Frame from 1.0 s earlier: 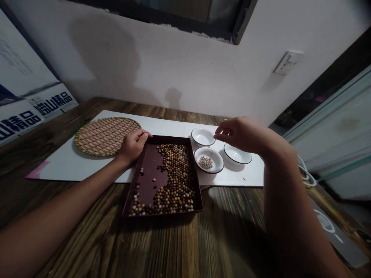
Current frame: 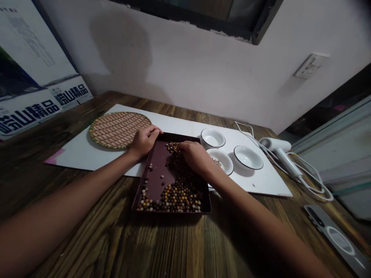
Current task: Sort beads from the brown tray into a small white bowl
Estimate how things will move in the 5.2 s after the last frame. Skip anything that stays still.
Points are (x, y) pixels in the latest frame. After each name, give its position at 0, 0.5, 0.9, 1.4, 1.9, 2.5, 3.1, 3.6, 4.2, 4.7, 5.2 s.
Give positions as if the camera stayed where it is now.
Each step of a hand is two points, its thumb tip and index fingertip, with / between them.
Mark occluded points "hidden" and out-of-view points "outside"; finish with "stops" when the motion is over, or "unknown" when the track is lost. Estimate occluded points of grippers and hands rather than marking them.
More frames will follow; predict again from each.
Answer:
right hand: (185, 151)/(178, 153) (183, 154)/(177, 159) (180, 154)/(172, 158) (181, 158)/(175, 159) (176, 163)/(173, 166) (222, 146)/(217, 147) (237, 151)/(224, 146) (232, 153)/(221, 151) (222, 156)/(217, 157) (188, 162)/(182, 167) (170, 174)/(164, 178)

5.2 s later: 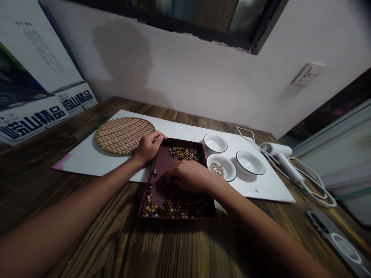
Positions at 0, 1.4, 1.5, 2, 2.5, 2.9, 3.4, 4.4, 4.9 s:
small bunch of pale beads: (151, 209) hidden hidden (149, 201) (179, 164) (228, 150) (230, 153) (227, 151) hidden
right hand: (175, 179)/(168, 183) (152, 199)/(150, 200) (152, 200)/(150, 201) (150, 205)/(148, 206) (182, 170)/(179, 176) (231, 152)/(226, 153) (233, 156)/(227, 155) (229, 157)/(223, 152) (214, 163)/(209, 165)

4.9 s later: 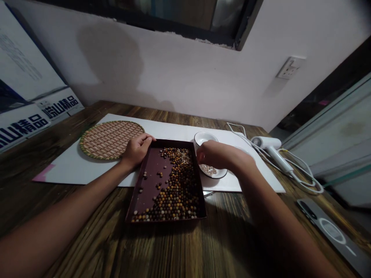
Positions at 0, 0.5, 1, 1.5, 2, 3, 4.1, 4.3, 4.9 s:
small pale bead: (145, 174) (145, 174) (145, 175) hidden hidden hidden hidden hidden (209, 147)
small white bead: (136, 212) (136, 212) (136, 212) (136, 212) (136, 212) (136, 212) hidden hidden (209, 148)

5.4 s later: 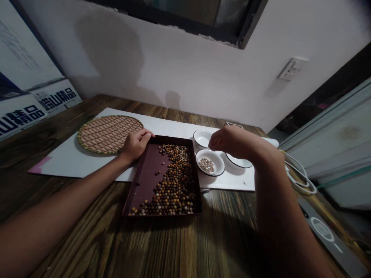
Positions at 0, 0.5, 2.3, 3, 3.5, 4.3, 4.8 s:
right hand: (217, 147)/(211, 150) (223, 144)/(213, 142) (206, 166)/(208, 165) (213, 170)/(208, 166) (208, 171)/(203, 169) (185, 151)/(175, 151) (183, 151)/(174, 152)

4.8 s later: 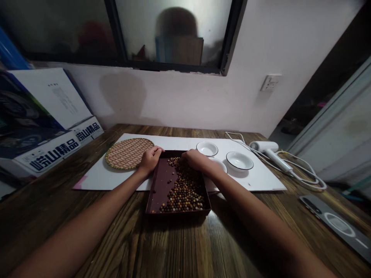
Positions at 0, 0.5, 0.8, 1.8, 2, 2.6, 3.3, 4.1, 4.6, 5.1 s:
right hand: (189, 161)/(182, 163) (214, 151)/(206, 151) (207, 153)/(197, 153) (191, 168)/(183, 170) (191, 168)/(185, 170) (191, 168)/(185, 172) (189, 170)/(184, 173) (220, 150)/(211, 149) (223, 147)/(214, 143) (195, 165)/(190, 167)

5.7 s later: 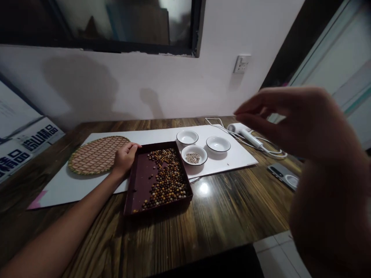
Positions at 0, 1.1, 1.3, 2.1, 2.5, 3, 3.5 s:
right hand: (241, 119)/(238, 119) (201, 169)/(198, 170) (184, 157)/(183, 160) (173, 157)/(173, 157) (171, 159)/(172, 160) (169, 159)/(170, 159) (197, 150)/(196, 151)

